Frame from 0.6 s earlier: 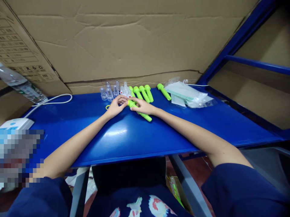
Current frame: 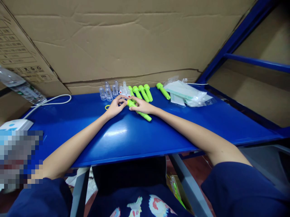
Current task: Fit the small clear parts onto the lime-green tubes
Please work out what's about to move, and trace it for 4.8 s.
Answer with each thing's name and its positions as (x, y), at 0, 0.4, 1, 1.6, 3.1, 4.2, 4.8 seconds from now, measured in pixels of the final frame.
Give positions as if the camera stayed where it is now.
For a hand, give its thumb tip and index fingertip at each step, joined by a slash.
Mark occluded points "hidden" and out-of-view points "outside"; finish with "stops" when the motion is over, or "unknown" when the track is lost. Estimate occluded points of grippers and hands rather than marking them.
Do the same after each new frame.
lime-green tube: (140, 111) (140, 112) (139, 118) (134, 116) (125, 111) (122, 111) (123, 110)
right hand: (129, 109)/(127, 102) (129, 111)/(129, 103) (130, 109)/(131, 105) (128, 109)/(131, 102) (127, 99)/(133, 97) (129, 100)/(131, 98) (130, 98)/(132, 98)

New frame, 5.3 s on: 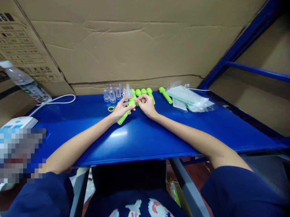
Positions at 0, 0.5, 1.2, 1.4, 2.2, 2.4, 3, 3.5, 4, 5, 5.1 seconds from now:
left hand: (137, 106)/(133, 99) (137, 107)/(133, 99) (137, 107)/(132, 99) (136, 106)/(132, 98) (136, 107)/(132, 98) (136, 107)/(131, 100) (136, 107)/(129, 102) stops
right hand: (132, 97)/(138, 101) (135, 99)/(138, 103) (132, 100)/(136, 102) (134, 99)/(135, 101) (134, 100)/(136, 107) (134, 100)/(135, 107) stops

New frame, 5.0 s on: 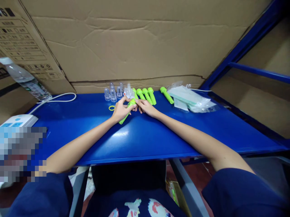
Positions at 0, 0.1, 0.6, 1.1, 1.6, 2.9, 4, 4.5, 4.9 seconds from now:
lime-green tube: (128, 112) (128, 111) (127, 111) (127, 111) (127, 109) (133, 112) (135, 114) stops
left hand: (137, 106)/(130, 103) (137, 105)/(130, 103) (137, 102)/(129, 102) (136, 102)/(129, 102) (135, 100)/(128, 101) (133, 100)/(129, 102) (131, 102)/(129, 104) stops

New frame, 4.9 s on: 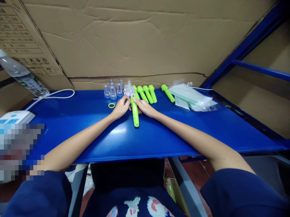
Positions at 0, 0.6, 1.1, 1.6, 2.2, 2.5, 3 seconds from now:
lime-green tube: (135, 112) (135, 112) (135, 112) (136, 112) (137, 108) stops
left hand: (130, 100)/(129, 102) (130, 100)/(129, 102) (132, 98)/(130, 102) (132, 98)/(133, 100) (132, 95)/(130, 98) (130, 94)/(129, 98) (131, 93)/(129, 98)

